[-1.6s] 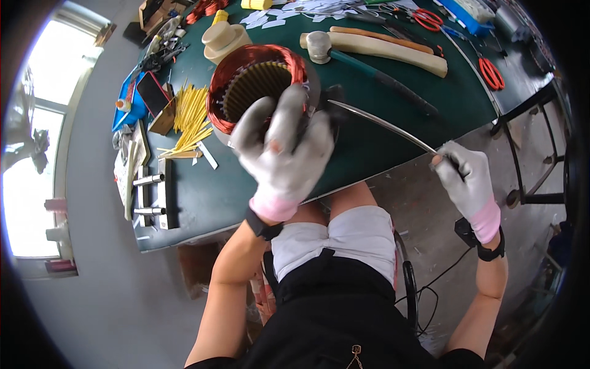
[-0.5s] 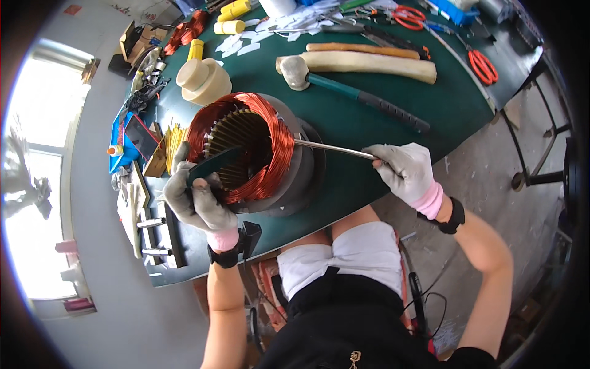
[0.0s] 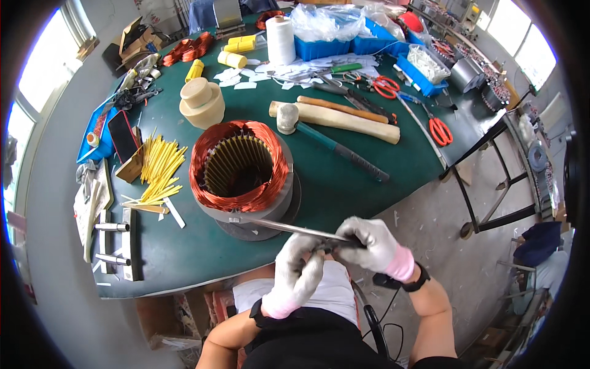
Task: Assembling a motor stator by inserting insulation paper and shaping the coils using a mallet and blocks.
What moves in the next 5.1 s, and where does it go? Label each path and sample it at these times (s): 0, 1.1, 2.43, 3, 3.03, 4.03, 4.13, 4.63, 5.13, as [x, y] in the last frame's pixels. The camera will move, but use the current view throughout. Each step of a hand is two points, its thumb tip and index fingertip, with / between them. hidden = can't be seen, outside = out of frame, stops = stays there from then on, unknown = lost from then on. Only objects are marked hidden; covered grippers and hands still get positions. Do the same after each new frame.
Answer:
motor stator with copper coils: [243, 175] [252, 171] [254, 184] [253, 184] [254, 181] [242, 176] stops
metal rod tool with black handle: [304, 231] hidden hidden hidden hidden [345, 115] stops
mallet with teal handle: [327, 143] [340, 110] hidden [341, 105] stops
small pile of white insulation papers: [284, 77] [284, 77] [248, 82] [272, 121] [282, 126] [330, 164] stops
white insulation paper piece: hidden hidden hidden hidden hidden [356, 211] [371, 200] [373, 189] [360, 183]
left hand: [315, 257]/[317, 245] [242, 209]/[236, 188] [252, 230]/[247, 214] [252, 230]/[245, 214] [250, 227]/[242, 210] [335, 212]/[334, 188] [334, 211]/[331, 186] [318, 181]/[314, 179] [316, 178]/[312, 177]
right hand: [339, 248]/[339, 234] [342, 118]/[336, 112] [258, 96]/[257, 90] [288, 125]/[273, 120] [302, 136]/[286, 130] [363, 222]/[367, 217] [376, 209]/[382, 198] [378, 190]/[367, 189] [366, 183]/[355, 180]

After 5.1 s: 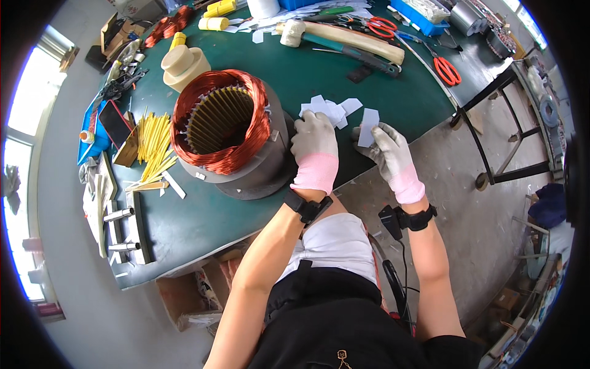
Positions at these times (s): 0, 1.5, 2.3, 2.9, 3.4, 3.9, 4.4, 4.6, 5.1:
motor stator with copper coils: [230, 132] [253, 125] [255, 122] [253, 126] [253, 127] [249, 125] [252, 127] [258, 128] [246, 129]
white insulation paper piece: [368, 127] [253, 51] [247, 49] [241, 45] [242, 44] hidden hidden hidden hidden
white insulation paper piece: hidden [198, 73] hidden hidden hidden hidden hidden [164, 111] [167, 132]
left hand: [320, 126]/[315, 126] [197, 84]/[207, 68] [212, 72]/[229, 55] [212, 74]/[225, 64] [213, 69]/[226, 66] [211, 72]/[225, 59] [167, 77]/[183, 66] [146, 97]/[170, 87] [154, 129]/[165, 119]
right hand: [375, 126]/[363, 125] [253, 55]/[258, 58] [257, 52]/[255, 50] [252, 48]/[253, 47] [257, 57]/[258, 54] [254, 51]/[251, 51] [209, 55]/[207, 56] [216, 68]/[213, 63] [222, 71]/[224, 71]

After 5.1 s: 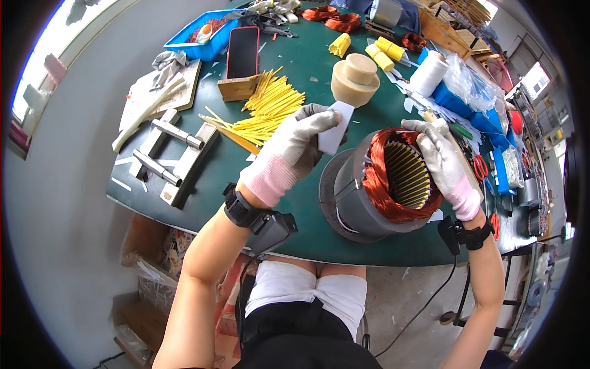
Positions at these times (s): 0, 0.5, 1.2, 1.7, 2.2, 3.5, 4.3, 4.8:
flat dark green blade tool: [318, 148] [316, 182] hidden hidden hidden hidden hidden hidden
white insulation paper piece: [335, 127] [339, 161] [352, 177] [403, 132] [385, 127] hidden hidden hidden
left hand: [331, 114]/[338, 113] [331, 145]/[340, 149] [342, 179]/[340, 174] [371, 128]/[365, 124] [354, 117]/[355, 117] [359, 114]/[363, 118] [352, 122]/[355, 118] [352, 126]/[354, 122]
right hand: [420, 136]/[406, 128] [413, 130]/[398, 128] [417, 128]/[401, 126] [421, 140]/[415, 129] [390, 119]/[382, 121] [399, 120]/[389, 116] [410, 141]/[404, 130] [405, 139]/[401, 131]

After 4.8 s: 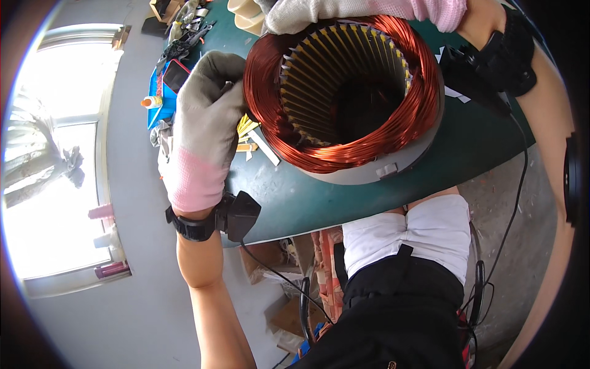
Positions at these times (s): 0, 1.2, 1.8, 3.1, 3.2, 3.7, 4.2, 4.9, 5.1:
motor stator with copper coils: [343, 97] [350, 80] [350, 80] [350, 80] [350, 80] [385, 69] [387, 73] stops
flat dark green blade tool: hidden [326, 218] [465, 105] [355, 205] [344, 221] hidden hidden hidden hidden
small pile of white insulation papers: [452, 88] [452, 88] [462, 78] [467, 91] [467, 91] [467, 91] hidden hidden hidden
white insulation paper piece: hidden hidden [511, 135] [500, 90] [497, 73] outside outside hidden hidden
white insulation paper piece: hidden hidden [483, 89] [355, 128] [359, 150] hidden hidden hidden hidden
left hand: [252, 73]/[253, 66] [356, 169]/[336, 144] [473, 133]/[473, 107] [372, 146]/[330, 101] [363, 158]/[324, 112] [313, 30]/outside [299, 18]/[321, 2] [302, 16]/outside [301, 14]/outside
right hand: [270, 38]/[285, 24] [489, 32]/outside [510, 156]/[518, 136] [492, 88]/[482, 65] [494, 78]/[485, 61] outside outside outside outside

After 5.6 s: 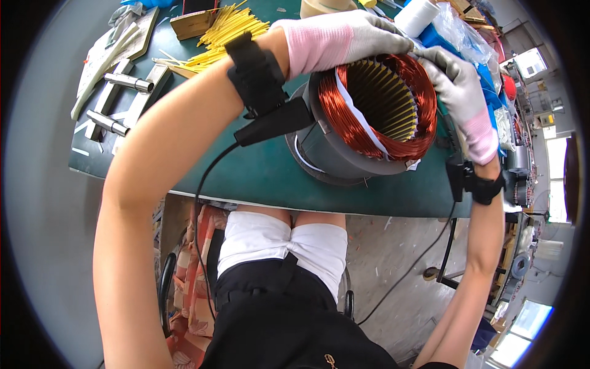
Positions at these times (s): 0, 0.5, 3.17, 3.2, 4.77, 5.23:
motor stator with copper coils: [367, 118] [372, 120] [393, 117] [392, 116] [338, 110] [340, 115]
white insulation paper piece: hidden hidden [357, 97] [357, 95] [347, 36] [349, 44]
left hand: [395, 53]/[406, 55] [409, 46]/[392, 60] [325, 108]/[319, 103] [328, 107]/[322, 102] [334, 28]/[336, 28] [352, 29]/[354, 29]
right hand: [421, 66]/[412, 59] [427, 72]/[419, 71] [415, 65]/[401, 45] [412, 66]/[399, 44] [375, 29]/[357, 37] [370, 29]/[352, 32]

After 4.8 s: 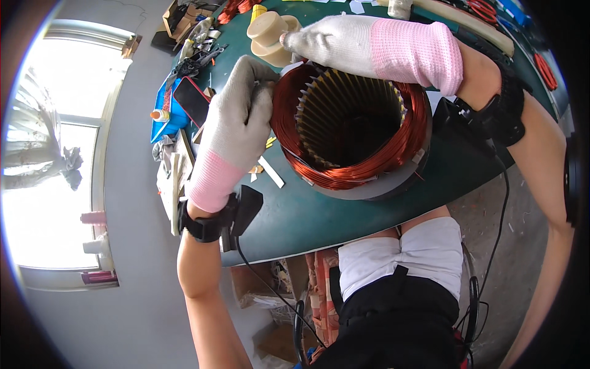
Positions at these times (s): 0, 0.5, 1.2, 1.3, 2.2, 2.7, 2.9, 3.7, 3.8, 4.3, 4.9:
white insulation paper piece: [291, 67] [304, 68] [293, 73] [289, 71] [302, 67] [304, 62] [306, 59] [300, 68] [300, 70] [288, 72] hidden
left hand: [263, 86]/[269, 80] [273, 73]/[279, 66] [261, 105]/[271, 98] [260, 103]/[271, 98] [278, 74]/[284, 66] [275, 80]/[287, 72] [273, 75]/[287, 67] [272, 94]/[282, 91] [270, 102]/[283, 99] [263, 95]/[270, 90] [266, 109]/[265, 97]
right hand: [289, 49]/[302, 55] [289, 50]/[297, 53] [317, 21]/[323, 4] [299, 42]/[306, 48] [318, 51]/[320, 45] [318, 31]/[324, 39] [326, 49]/[323, 39] [296, 52]/[291, 64] [297, 54]/[290, 67] [322, 59]/[310, 54] [322, 69]/[310, 64]

